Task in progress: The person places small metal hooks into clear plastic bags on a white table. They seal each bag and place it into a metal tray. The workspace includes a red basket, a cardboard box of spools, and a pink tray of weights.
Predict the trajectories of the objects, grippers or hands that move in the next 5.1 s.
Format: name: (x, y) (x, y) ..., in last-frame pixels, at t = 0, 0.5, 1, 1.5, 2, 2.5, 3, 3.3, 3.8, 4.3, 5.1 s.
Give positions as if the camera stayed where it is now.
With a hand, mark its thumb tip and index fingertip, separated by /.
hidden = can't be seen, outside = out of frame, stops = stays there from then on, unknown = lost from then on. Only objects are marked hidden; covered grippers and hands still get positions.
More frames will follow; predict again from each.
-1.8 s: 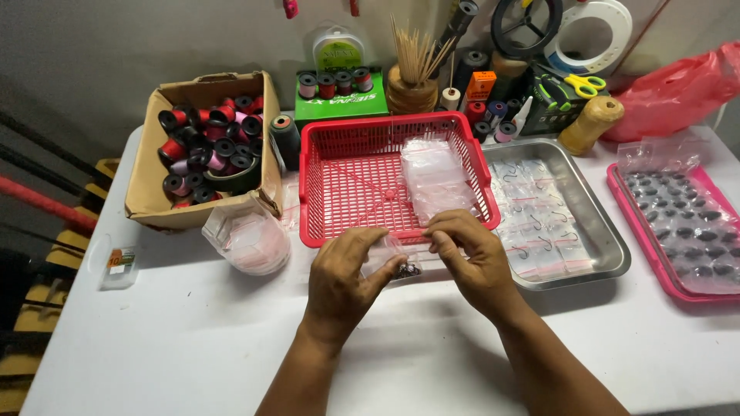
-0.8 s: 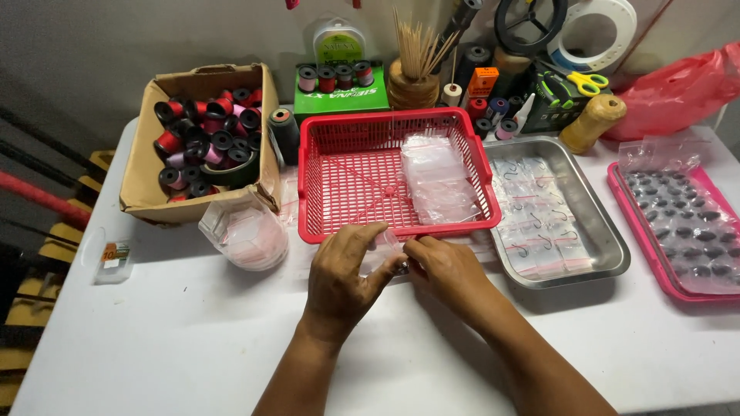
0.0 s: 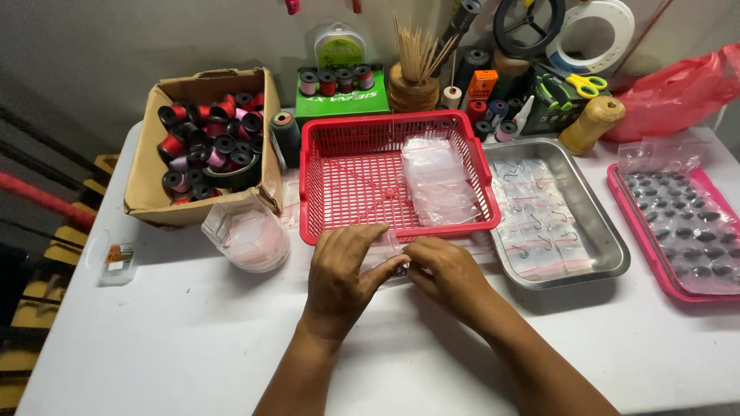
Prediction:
small clear zip bag: (384, 248) (379, 248) (384, 250) (393, 253) (401, 256) (400, 256) (397, 255) (397, 245) (405, 246) stops
left hand: (405, 258)/(388, 227) (401, 255)/(383, 224) (406, 259)/(389, 228) (416, 265)/(397, 232) (422, 269)/(407, 237) (419, 266)/(406, 236) (418, 265)/(405, 233) (413, 265)/(385, 223) (410, 254)/(411, 252) (403, 247)/(408, 252) (409, 249)/(411, 250)
right hand: (407, 266)/(412, 268) (406, 258)/(394, 252) (430, 233)/(426, 227) (438, 236)/(433, 232) (423, 254)/(421, 254) (421, 250)/(411, 256) (410, 257)/(400, 253) (427, 244)/(415, 241) (419, 253)/(415, 242) (422, 250)/(418, 242) (427, 249)/(417, 243)

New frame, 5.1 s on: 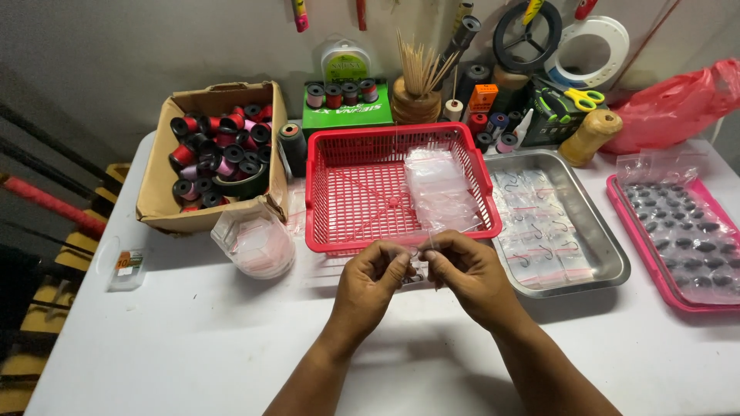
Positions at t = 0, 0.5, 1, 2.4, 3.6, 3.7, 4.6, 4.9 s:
left hand: (411, 255)/(414, 256) (396, 242)/(410, 246) (419, 258)/(419, 252) (411, 259)/(411, 251) (414, 259)/(411, 256) (411, 260)/(408, 256) (414, 263)/(413, 258) (409, 259)/(407, 254)
right hand: (429, 256)/(420, 249) (430, 253)/(420, 254) (437, 245)/(435, 220) (422, 257)/(422, 251) (422, 259)/(426, 255) (423, 260)/(425, 256) stops

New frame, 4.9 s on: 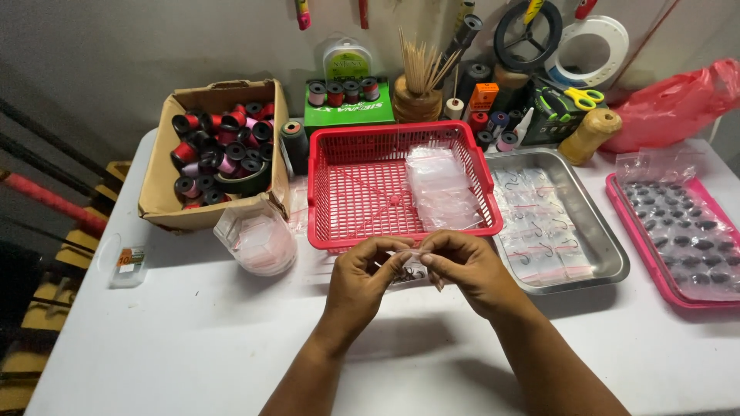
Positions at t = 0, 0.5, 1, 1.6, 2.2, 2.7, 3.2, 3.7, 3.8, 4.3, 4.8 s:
small clear zip bag: (414, 258) (416, 259) (410, 250) (423, 246) (425, 255) (429, 258) (430, 257) (430, 258) stops
left hand: (411, 255)/(409, 250) (416, 257)/(415, 252) (409, 249)/(406, 246) (418, 267)/(424, 239) (417, 258)/(421, 259) stops
right hand: (422, 259)/(424, 257) (420, 258)/(422, 254) (430, 248)/(420, 239) (435, 246)/(425, 244) (426, 259)/(429, 252) (427, 263)/(429, 258) (430, 262)/(432, 256) (433, 259)/(438, 253) (435, 260)/(439, 253) (437, 257)/(442, 251) (425, 262)/(426, 255)

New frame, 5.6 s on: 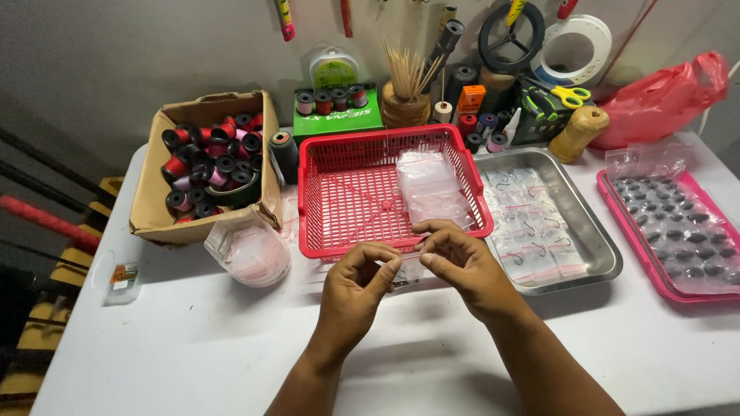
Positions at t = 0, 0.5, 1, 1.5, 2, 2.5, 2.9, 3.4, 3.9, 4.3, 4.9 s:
small clear zip bag: (412, 265) (417, 261) (421, 267) (425, 269) (431, 264) (475, 224) (572, 207) (586, 197) (567, 181) (547, 179) (539, 184)
small metal fishing hook: (404, 274) (409, 268) (418, 273) (421, 274) (428, 265) (470, 222) (566, 211) (585, 201) (567, 182) (554, 180) (537, 178)
left hand: (397, 263)/(395, 264) (418, 278)/(411, 271) (419, 282)/(414, 287) (417, 276)/(413, 282) (415, 276)/(413, 281) (373, 246)/(376, 251) (375, 249)/(375, 249) (402, 260)/(400, 261) (406, 265)/(403, 266) stops
right hand: (423, 258)/(423, 255) (435, 247)/(435, 248) (428, 256)/(422, 253) (429, 252)/(425, 249) (437, 247)/(437, 248) (505, 214)/(508, 204) (593, 201)/(594, 197) (608, 189)/(608, 184) (583, 178)/(580, 172) (552, 180)/(561, 178) (550, 202)/(553, 202)

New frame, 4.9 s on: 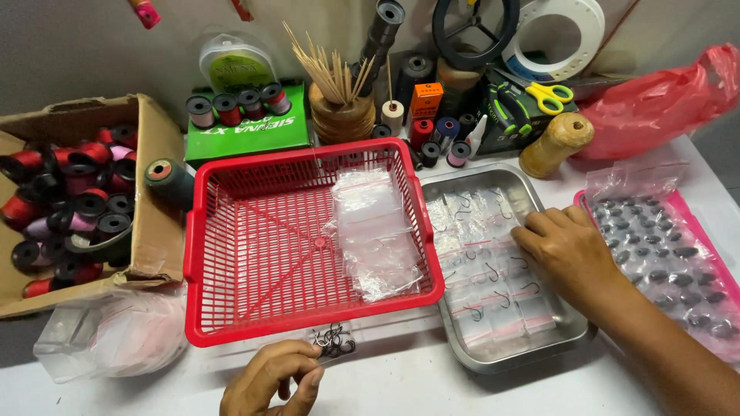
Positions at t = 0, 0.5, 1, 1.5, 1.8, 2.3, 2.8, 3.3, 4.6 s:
small clear zip bag: (506, 215) (506, 215) (511, 221) (502, 213) (501, 214) (495, 225) stops
left hand: (318, 368)/(317, 370) (321, 369)/(318, 371) (323, 374)/(317, 371) (320, 374)/(318, 373) (320, 377)/(317, 377) (317, 384)/(317, 380) (317, 398)/(313, 393) (309, 398)/(306, 394) (318, 408)/(311, 403)
right hand: (518, 240)/(522, 240) (518, 249)/(518, 239) (529, 222)/(535, 216) (516, 244)/(517, 241) (518, 243)/(519, 237) (541, 237)/(539, 228) (369, 346)/(367, 343) (339, 372)/(340, 362) (367, 357)/(373, 359)

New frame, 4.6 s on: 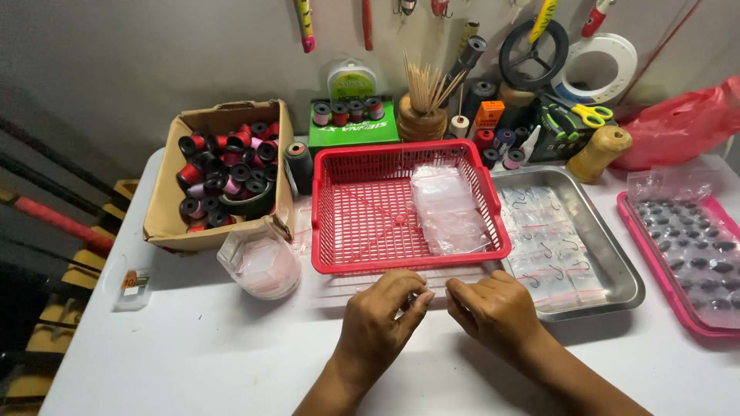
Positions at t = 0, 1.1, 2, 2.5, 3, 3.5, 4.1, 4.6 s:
left hand: (429, 293)/(422, 293) (430, 296)/(423, 294) (431, 296)/(425, 296) (436, 299)/(427, 299) (437, 301)/(428, 302) (437, 300)/(428, 302) (284, 243)/(285, 240) (261, 249)/(259, 244)

